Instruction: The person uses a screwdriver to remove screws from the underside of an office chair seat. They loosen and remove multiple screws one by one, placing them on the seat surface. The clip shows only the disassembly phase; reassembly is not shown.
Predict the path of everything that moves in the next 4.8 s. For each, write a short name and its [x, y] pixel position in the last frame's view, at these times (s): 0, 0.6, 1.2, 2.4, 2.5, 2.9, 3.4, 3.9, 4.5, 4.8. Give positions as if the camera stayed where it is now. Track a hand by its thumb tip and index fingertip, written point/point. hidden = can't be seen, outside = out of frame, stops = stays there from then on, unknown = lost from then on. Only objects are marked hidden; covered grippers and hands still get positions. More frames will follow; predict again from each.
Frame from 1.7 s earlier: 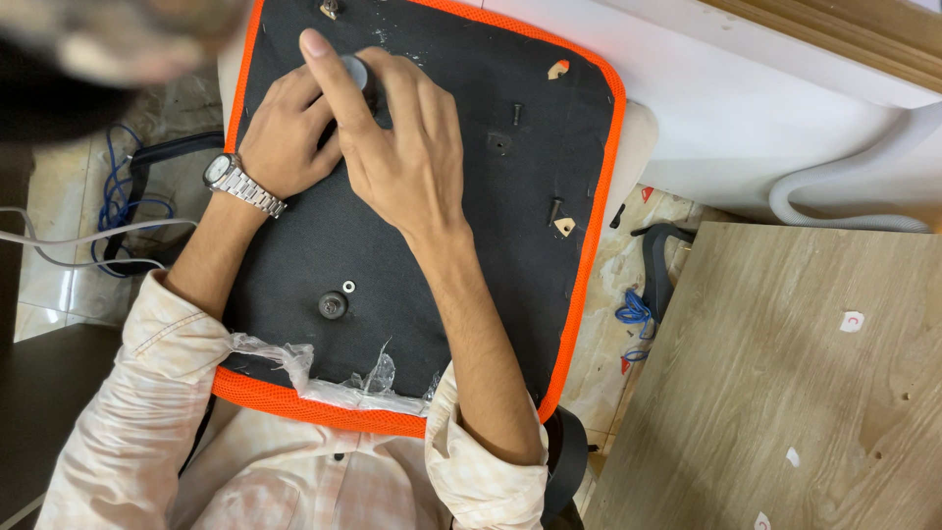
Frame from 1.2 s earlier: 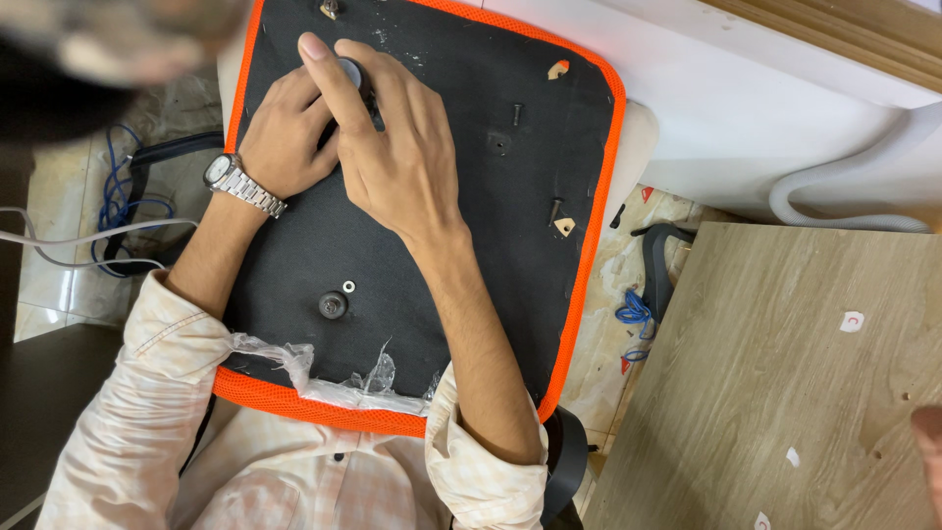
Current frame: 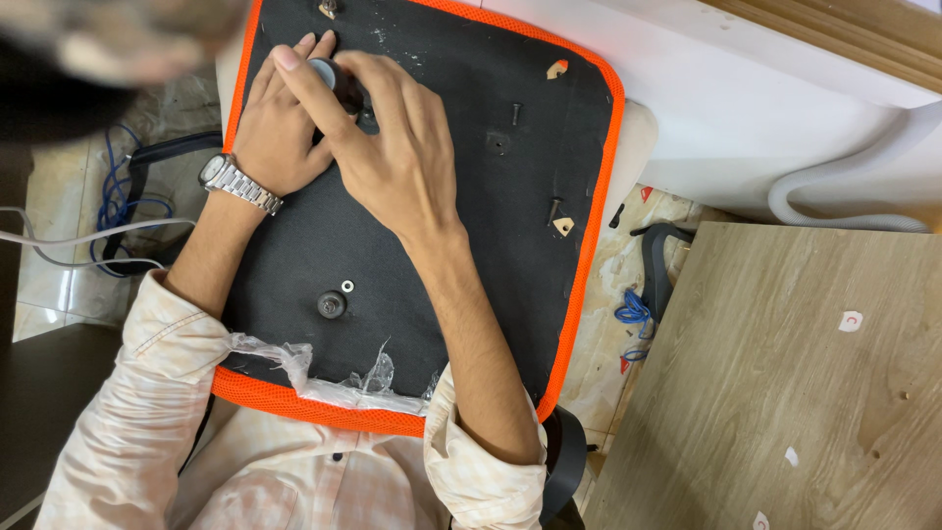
red and black screwdriver: [339, 85] [337, 86] [341, 94] [320, 111] [319, 107] [320, 107] [346, 87] [358, 84] [350, 99] [338, 91]
left hand: [350, 123]/[345, 69] [337, 115]/[345, 62] [333, 114]/[346, 58] [341, 119]/[351, 63] [340, 118]/[353, 62] [343, 117]/[348, 61] [333, 116]/[343, 65] [332, 112]/[345, 66] [331, 115]/[350, 64] [339, 115]/[345, 55]
right hand: [337, 102]/[287, 62] [341, 100]/[285, 65] [340, 107]/[285, 65] [319, 109]/[259, 93] [321, 116]/[262, 94] [323, 114]/[266, 87] [346, 108]/[298, 62] [355, 100]/[320, 62] [354, 98]/[297, 73] [340, 113]/[290, 78]

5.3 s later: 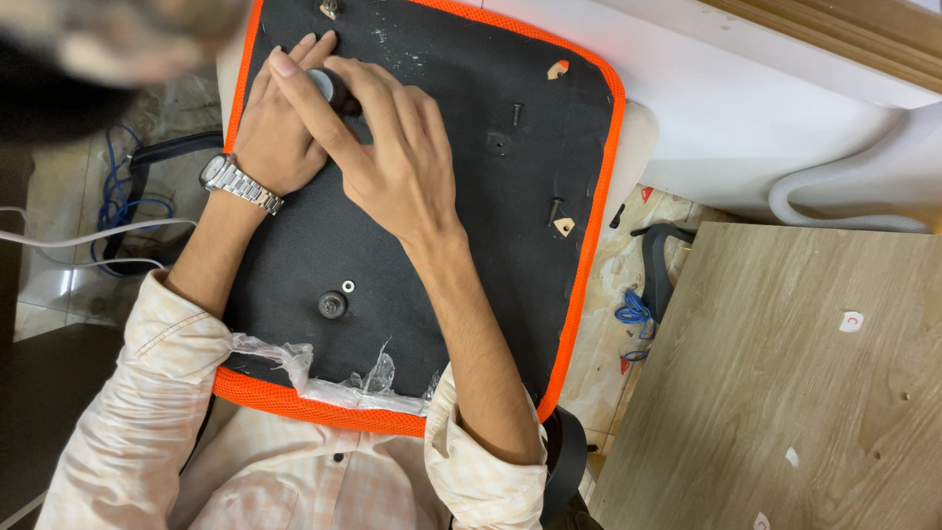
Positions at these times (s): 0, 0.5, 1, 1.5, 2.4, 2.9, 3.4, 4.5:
red and black screwdriver: [333, 91] [340, 100] [349, 98] [354, 90] [314, 107] [328, 92] [325, 93] [340, 93]
right hand: [338, 107]/[280, 71] [344, 101]/[283, 80] [353, 95]/[296, 67] [350, 103]/[309, 67] [318, 118]/[255, 96] [331, 120]/[282, 79] [331, 113]/[276, 80] [352, 107]/[294, 71]

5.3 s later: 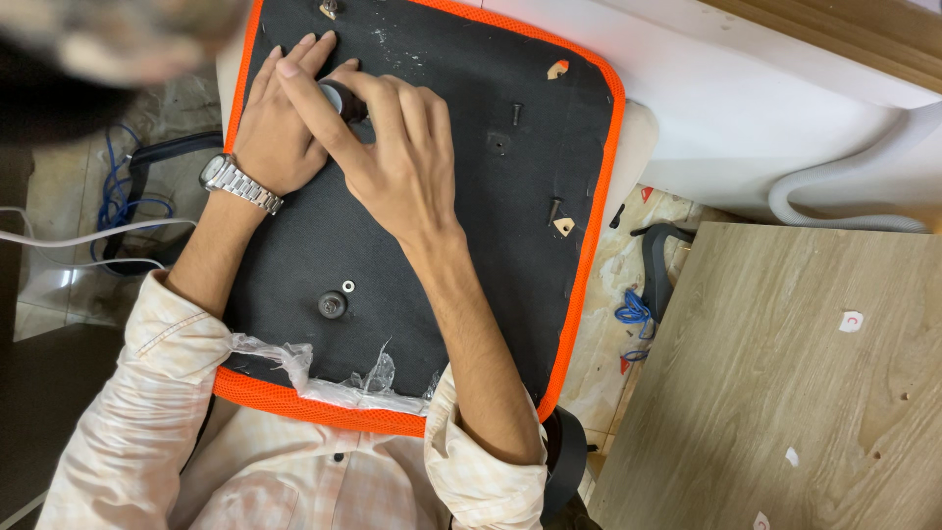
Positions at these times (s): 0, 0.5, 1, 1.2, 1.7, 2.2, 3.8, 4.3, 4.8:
red and black screwdriver: [344, 100] [324, 98] [423, 50] [436, 53] [449, 60] stops
black screw: [515, 113] [515, 113] hidden hidden hidden hidden [509, 133] [502, 136] [496, 139]
right hand: [350, 106]/[290, 74] [333, 107]/[276, 74] [410, 73]/[447, 58] [458, 84]/[454, 56] [513, 93]/[513, 52] [519, 118]/[516, 81] [511, 137]/[519, 128] [505, 139]/[514, 126] [493, 144]/[502, 132]

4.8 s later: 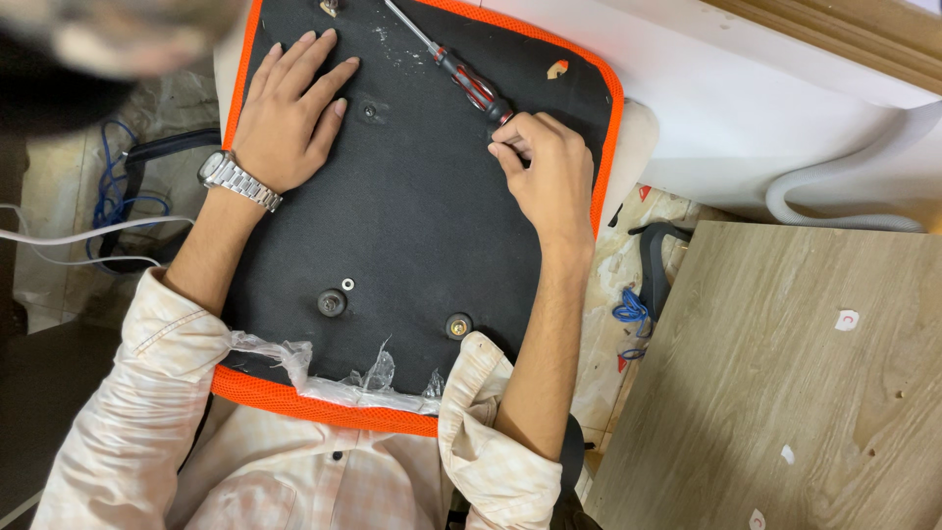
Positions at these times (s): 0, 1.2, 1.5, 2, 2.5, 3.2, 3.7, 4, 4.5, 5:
red and black screwdriver: [449, 63] [447, 63] [517, 37] [499, 98] [497, 94] [526, 98] [507, 98] [507, 97] [409, 122] [435, 95]
black screw: [495, 140] [506, 91] [510, 74] stops
right hand: [492, 146]/[501, 133] [469, 108]/[488, 68] [541, 81]/[548, 46] [477, 111]/[500, 85] [478, 103]/[507, 78] [485, 108]/[507, 87] [478, 117]/[492, 89] [477, 110]/[499, 81] [423, 135]/[406, 83] [428, 121]/[433, 61]

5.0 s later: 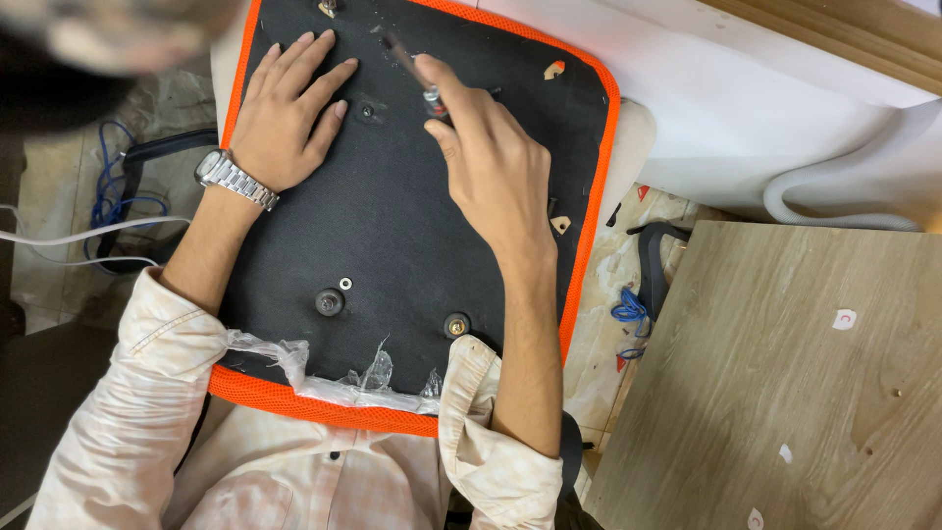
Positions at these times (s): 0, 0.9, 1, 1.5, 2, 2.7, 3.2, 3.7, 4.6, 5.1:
red and black screwdriver: [434, 97] [562, 96] [556, 96] [536, 136] [496, 171] [449, 171] [474, 160] [386, 176] stops
black screw: [496, 91] [496, 91] [496, 91] [496, 73] [433, 129] [371, 136] [386, 139] [382, 140] [379, 141] [494, 116]
left hand: [341, 108]/[350, 66] [344, 108]/[353, 65] [344, 109]/[353, 67] [343, 109]/[352, 67] [355, 117]/[361, 70] [387, 158]/[390, 128] [384, 154]/[391, 126] [377, 146]/[375, 131] [384, 145]/[379, 117] [381, 147]/[372, 76]
right hand: [427, 123]/[432, 63] [560, 135]/[577, 97] [554, 136]/[568, 98] [535, 146]/[541, 119] [500, 180]/[496, 159] [451, 181]/[444, 156] [478, 171]/[477, 148] [420, 195]/[423, 153] [389, 159]/[378, 122] [500, 118]/[507, 97]

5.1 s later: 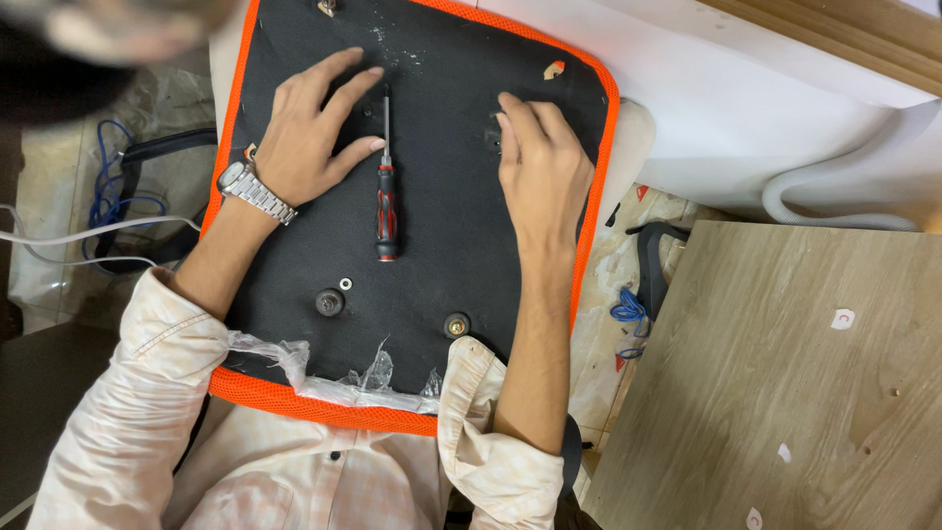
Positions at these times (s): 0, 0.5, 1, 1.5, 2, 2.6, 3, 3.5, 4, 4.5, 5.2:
red and black screwdriver: [386, 174] [386, 174] [386, 174] [386, 174] [386, 174] [386, 174] [392, 160] [553, 115] [548, 84] [557, 95] [563, 92]
black screw: [497, 116] [502, 138] hidden hidden hidden [498, 145] stops
left hand: [382, 146]/[374, 75] [380, 137]/[360, 62] [379, 137]/[363, 68] [378, 138]/[362, 70] [379, 137]/[363, 70] [377, 137]/[365, 68] [378, 138]/[364, 70] [376, 139]/[365, 74] stops
right hand: [503, 118]/[509, 97] [506, 144]/[512, 129] [494, 142]/[505, 143] [495, 140]/[505, 137] [497, 138]/[508, 142] [403, 167]/[375, 141] [407, 153]/[397, 130] [511, 119]/[510, 73] [523, 100]/[532, 79] [532, 102]/[546, 69] [535, 103]/[546, 73]

